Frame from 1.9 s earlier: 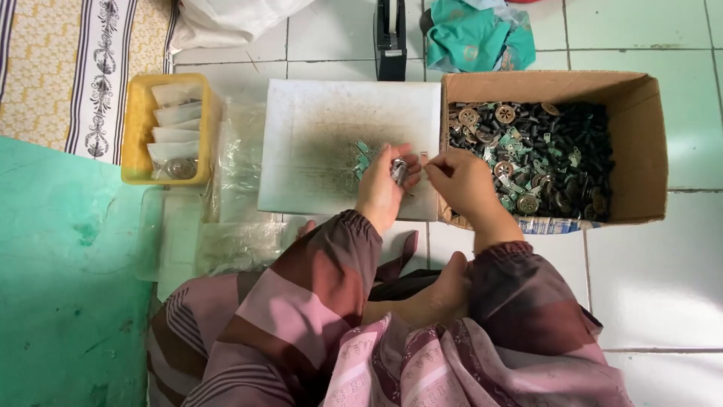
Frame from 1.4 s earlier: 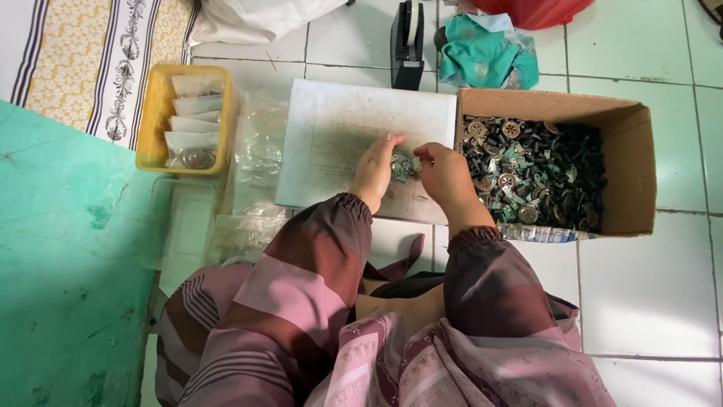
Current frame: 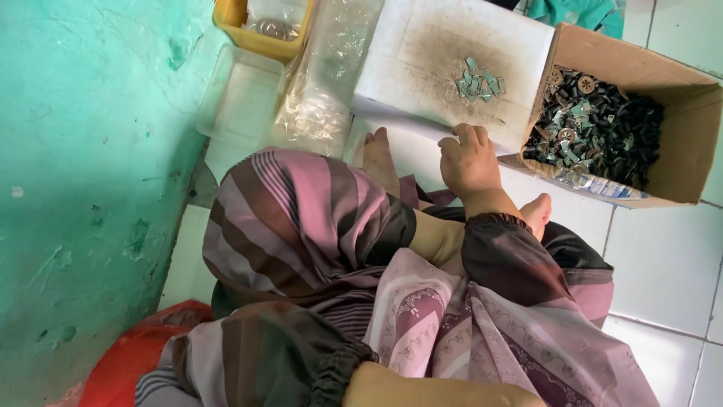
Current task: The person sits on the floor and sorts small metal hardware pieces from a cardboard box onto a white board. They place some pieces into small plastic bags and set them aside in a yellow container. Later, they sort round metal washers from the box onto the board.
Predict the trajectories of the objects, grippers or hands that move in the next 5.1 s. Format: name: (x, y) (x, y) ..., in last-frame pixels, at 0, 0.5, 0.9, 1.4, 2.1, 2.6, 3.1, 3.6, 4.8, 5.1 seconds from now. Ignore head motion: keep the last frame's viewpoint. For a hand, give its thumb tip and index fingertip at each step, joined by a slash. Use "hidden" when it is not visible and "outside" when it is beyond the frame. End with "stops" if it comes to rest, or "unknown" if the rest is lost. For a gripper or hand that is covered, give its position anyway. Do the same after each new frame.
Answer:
small clear plastic bag: hidden hidden hidden hidden (336, 124) (340, 141) (347, 139) (400, 192) (492, 206) (484, 209)
left hand: (438, 268)/(443, 272) (436, 235)/(447, 240) (409, 196)/(424, 203) (309, 71)/(309, 75) (326, 115)/(316, 97) (318, 123)/(320, 121) (330, 110)/(331, 108) (384, 159)/(384, 167) (448, 172)/(452, 160) (462, 172)/(468, 165)
right hand: (448, 148)/(446, 147) (450, 146)/(446, 146) (448, 146)/(445, 147) (358, 158)/(353, 153) (344, 158)/(338, 149) (357, 177)/(354, 160) (392, 182)/(391, 172) (430, 181)/(429, 165) (555, 193)/(601, 182) (479, 239)/(513, 225)

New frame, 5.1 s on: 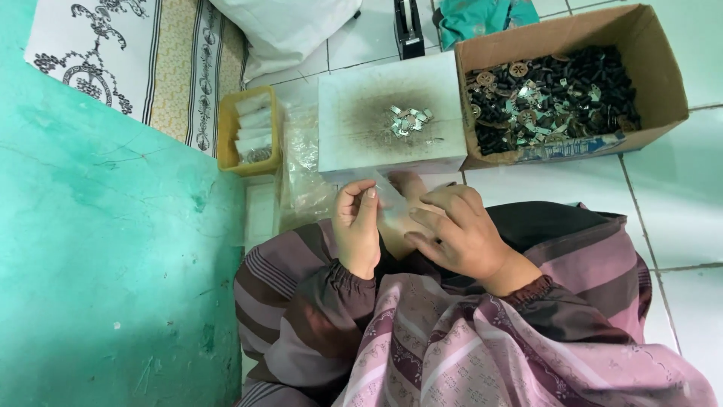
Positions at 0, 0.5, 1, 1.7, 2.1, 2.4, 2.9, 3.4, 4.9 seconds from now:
small clear plastic bag: (395, 209) (397, 231) (415, 260) (380, 191) (372, 166) (374, 162) (384, 175) (395, 186) (372, 166)
left hand: (370, 191)/(373, 184) (397, 241)/(376, 207) (385, 245)/(407, 247) (353, 167)/(366, 163) (352, 151)/(363, 144) (359, 146)/(371, 141) (375, 153)/(388, 145) (381, 168)/(396, 157) (355, 152)/(368, 140)
right hand: (403, 232)/(410, 211) (426, 228)/(419, 227) (430, 251)/(428, 254) (415, 197)/(419, 169) (431, 131)/(433, 116) (419, 127)/(425, 109) (437, 108)/(433, 102) (404, 164)/(394, 160) (444, 117)/(442, 112)

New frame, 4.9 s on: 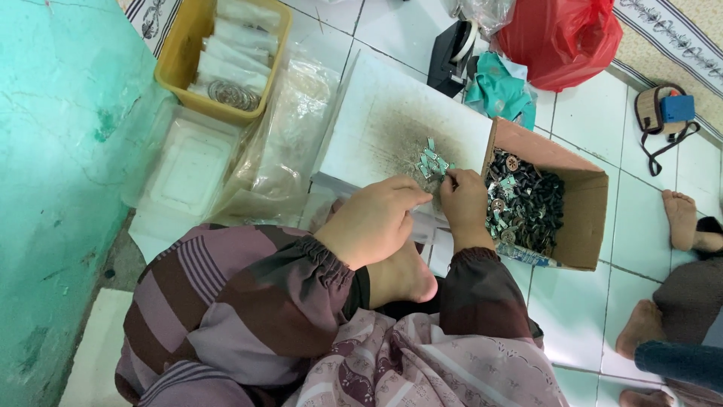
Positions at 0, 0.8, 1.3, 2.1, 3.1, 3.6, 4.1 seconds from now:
small clear plastic bag: (420, 232) (410, 239) (412, 219) (417, 224) (412, 212) (409, 199) (413, 205)
left hand: (409, 205)/(426, 198) (401, 210)/(420, 201) (397, 197)/(417, 184) (405, 200)/(423, 190) (395, 191)/(420, 176) (392, 184)/(414, 171) (397, 188)/(420, 178)
right hand: (450, 178)/(449, 171) (429, 220)/(435, 210) (428, 174)/(444, 158) (451, 170)/(458, 158) (467, 175)/(469, 166) (417, 171)/(424, 143) (431, 167)/(429, 155)

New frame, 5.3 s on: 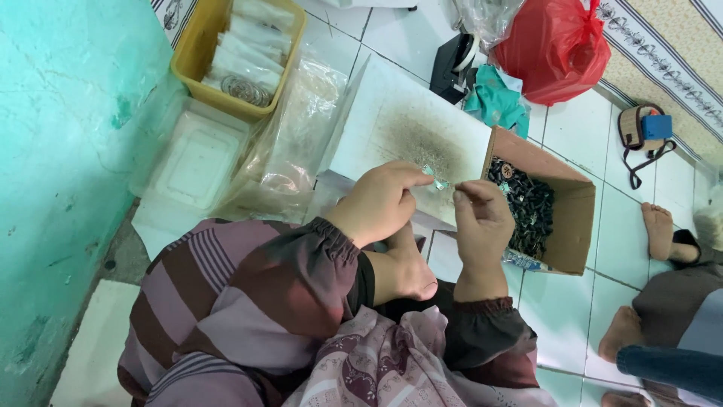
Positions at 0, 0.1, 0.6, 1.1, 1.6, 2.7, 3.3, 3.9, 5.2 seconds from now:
small clear plastic bag: (425, 208) (432, 206) (420, 201) (426, 205) (427, 204) (418, 210) (418, 204) (428, 242) (502, 314)
bunch of small silver metal pieces: (435, 179) (435, 179) (432, 175) (435, 180) (435, 180) (429, 192) hidden hidden (497, 356)
left hand: (408, 189)/(430, 176) (414, 190)/(437, 175) (404, 184)/(425, 171) (407, 187)/(427, 176) (405, 187)/(429, 174) (405, 187)/(425, 176) (401, 184)/(426, 174) (402, 213)/(427, 202) (510, 285)/(514, 282)
right hand: (456, 192)/(464, 185) (460, 186)/(465, 176) (436, 189)/(438, 175) (449, 193)/(456, 176) (452, 183)/(455, 174) (429, 199)/(435, 193) (430, 213)/(433, 192) (458, 237)/(462, 238) (549, 326)/(579, 308)

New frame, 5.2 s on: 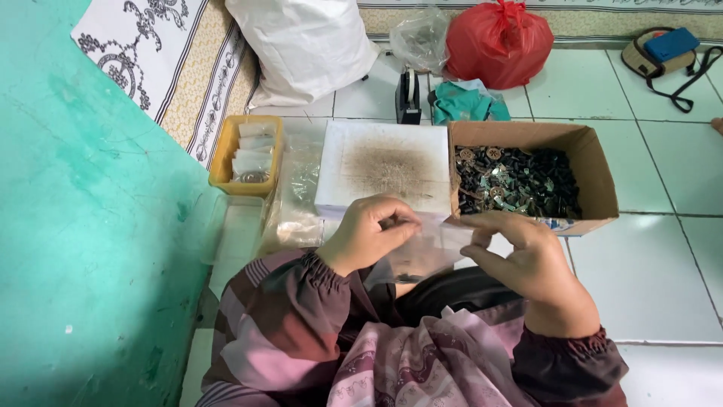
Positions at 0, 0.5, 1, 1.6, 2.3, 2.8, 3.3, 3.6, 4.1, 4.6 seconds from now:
small clear plastic bag: (416, 249) (421, 133) (410, 170) (409, 173) (410, 175) (410, 176) (412, 168) stops
bunch of small silver metal pieces: (409, 277) (413, 196) (415, 153) stops
left hand: (420, 227)/(420, 222) (405, 136)/(407, 133) (387, 220)/(397, 196) (392, 197)/(391, 201) (398, 190)/(392, 177) (405, 210)/(404, 198) (403, 194)/(400, 194) (405, 203)/(407, 189) (409, 199)/(411, 169) (403, 198)/(402, 171)
right hand: (463, 247)/(460, 219) (449, 136)/(452, 133) (426, 244)/(422, 208) (431, 237)/(419, 197) (427, 206)/(437, 189) (436, 203)/(436, 195) (427, 200)/(428, 187) (425, 201)/(423, 192) (413, 196)/(424, 171) (418, 198)/(430, 171)

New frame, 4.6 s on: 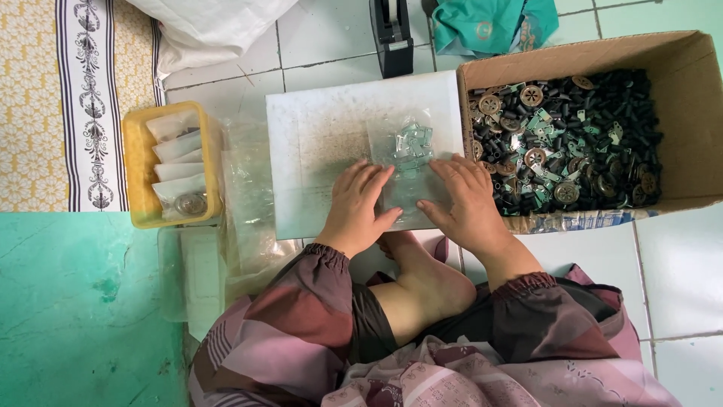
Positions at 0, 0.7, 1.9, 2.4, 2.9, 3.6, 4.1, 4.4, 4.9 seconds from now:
small clear plastic bag: (404, 164) (409, 179) (404, 172) (411, 171) (404, 177) (406, 181) (405, 178) (408, 175) (416, 175)
bunch of small silver metal pieces: (412, 141) (412, 143) (411, 139) (416, 139) (409, 145) (411, 148) (413, 145) (416, 152) (418, 155)
left hand: (396, 207)/(390, 167) (390, 194)/(390, 178) (405, 206)/(405, 167) (422, 174)/(423, 133) (402, 213)/(404, 177) (380, 244)/(395, 223) (391, 236)/(392, 221) (384, 231)/(372, 226) (422, 360)/(380, 323)
right hand: (418, 204)/(431, 162) (461, 189)/(451, 177) (411, 206)/(412, 163) (408, 208)/(409, 164) (405, 206)/(407, 165) (458, 219)/(443, 202) (442, 212)/(444, 205) (443, 203)/(451, 201) (448, 199)/(454, 203)

